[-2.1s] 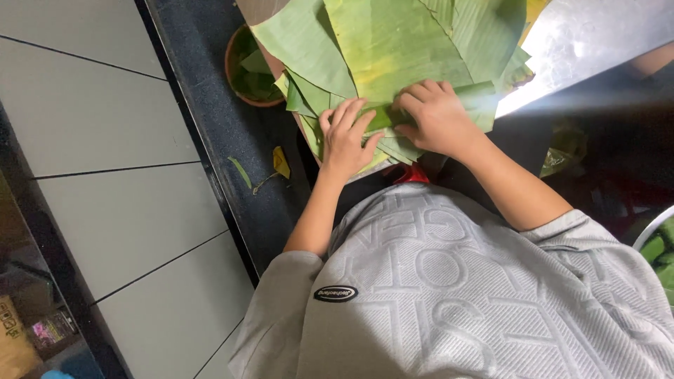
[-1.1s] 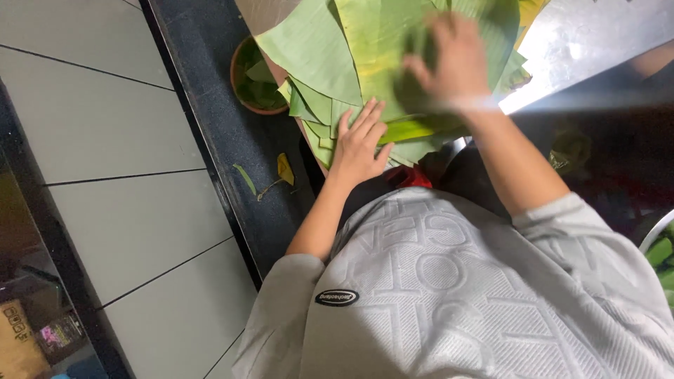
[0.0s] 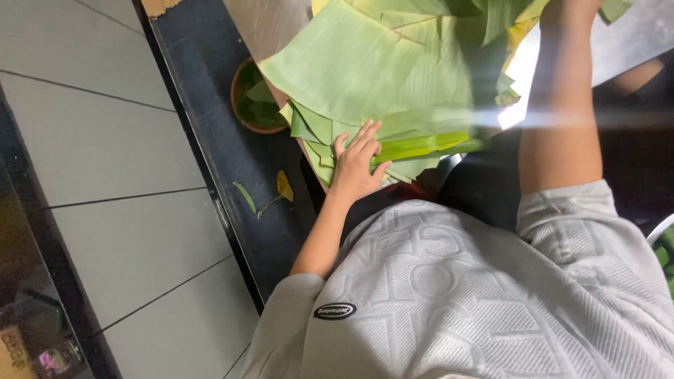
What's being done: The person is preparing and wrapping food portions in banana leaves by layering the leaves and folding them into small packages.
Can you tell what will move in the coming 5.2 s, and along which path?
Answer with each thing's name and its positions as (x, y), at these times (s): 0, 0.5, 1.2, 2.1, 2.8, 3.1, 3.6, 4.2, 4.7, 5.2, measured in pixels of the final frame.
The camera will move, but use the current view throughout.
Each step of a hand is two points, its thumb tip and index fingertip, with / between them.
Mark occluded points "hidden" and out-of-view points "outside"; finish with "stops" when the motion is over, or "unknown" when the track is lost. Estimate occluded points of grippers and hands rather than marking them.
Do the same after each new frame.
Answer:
rolled bright green banana leaf packet: (417, 146) (415, 143) (411, 145) (403, 110) (386, 96) (384, 99) (387, 100) (363, 100) (362, 98) (371, 88)
yellow-green banana leaf sheet: (431, 41) outside stops
small rectangular banana leaf piece: hidden hidden hidden hidden (399, 97) (396, 95) (404, 98) (412, 94) (514, 66) (520, 69)
long creased banana leaf piece: (427, 125) (427, 125) (418, 117) (430, 139) stops
left hand: (390, 161)/(377, 158) (392, 158)/(379, 155) (390, 163)/(392, 142) (381, 121)/(392, 122) (375, 114)/(380, 107) (370, 116)/(376, 118) (378, 116)/(378, 129) (349, 113)/(346, 107) (348, 106)/(362, 96) (350, 102)/(354, 103)

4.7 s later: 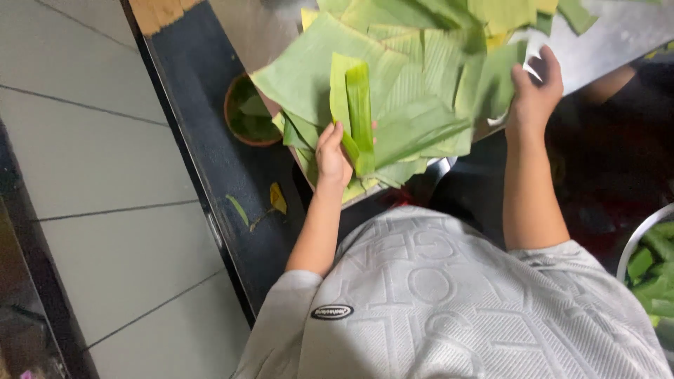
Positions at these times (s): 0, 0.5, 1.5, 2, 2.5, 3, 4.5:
rolled bright green banana leaf packet: (354, 114) (362, 104) (364, 108) (363, 108) (324, 96) (327, 100) (365, 124)
left hand: (341, 121)/(354, 111) (342, 117)/(347, 118) (349, 109)/(353, 118) (346, 114)/(351, 116) (282, 116)/(313, 90) (286, 116)/(312, 91) (364, 129)/(365, 110)
right hand: (518, 67)/(540, 48) (449, 97)/(454, 86) (489, 80)/(414, 89) (484, 82)/(415, 91) (599, 81)/(538, 57) (586, 80)/(519, 57) outside

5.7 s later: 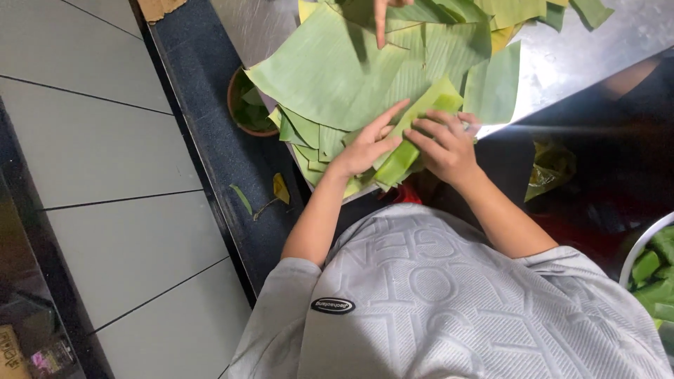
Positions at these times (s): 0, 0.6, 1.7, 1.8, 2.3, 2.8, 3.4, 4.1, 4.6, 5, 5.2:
rolled bright green banana leaf packet: (419, 132) (467, 166) (485, 168) (477, 166) (438, 149) (447, 126) (371, 118) (372, 126) (373, 127) (369, 131) (365, 129)
long creased banana leaf piece: (398, 124) (412, 136) outside stops
large pale green banana leaf sheet: (326, 72) (326, 72) (333, 73) (333, 75) (345, 87) (359, 88) (364, 70) stops
left hand: (394, 136)/(402, 99) (373, 134)/(370, 131) (402, 96)/(389, 62) (388, 112)/(376, 81) (380, 139)/(387, 132) (323, 144)/(331, 143) (369, 176)/(367, 170) (372, 146)/(370, 149) (363, 131)/(362, 129) (361, 130)/(367, 124) (364, 141)/(364, 124)
right hand: (418, 132)/(405, 132) (460, 152)/(465, 147) (473, 167)/(486, 153) (464, 168)/(477, 152) (424, 163)/(430, 156) (437, 136)/(435, 133) (374, 131)/(365, 119) (371, 138)/(369, 130) (374, 145)/(370, 131) (371, 138)/(371, 130) (371, 134)/(375, 128)

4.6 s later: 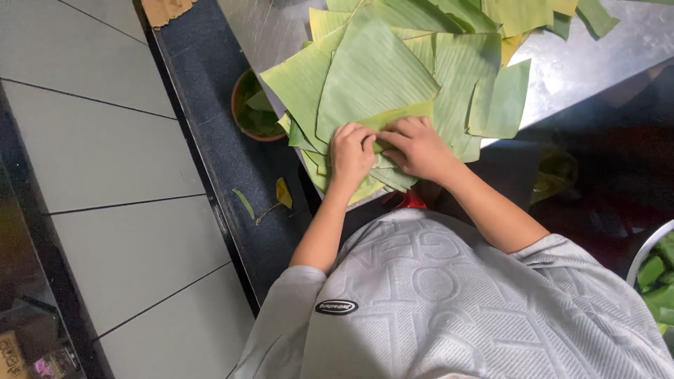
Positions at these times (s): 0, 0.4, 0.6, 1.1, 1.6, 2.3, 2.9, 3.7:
left hand: (372, 136)/(372, 135) (372, 136)/(377, 130) (374, 147)/(374, 130) (370, 135)/(371, 129) (368, 133)/(372, 115) (382, 139)/(374, 121) stops
right hand: (384, 151)/(380, 137) (381, 143)/(381, 136) (381, 140)/(385, 134) (384, 140)/(384, 124) (384, 142)/(378, 117) (381, 141)/(379, 112) (380, 142)/(379, 113) (384, 141)/(379, 117)

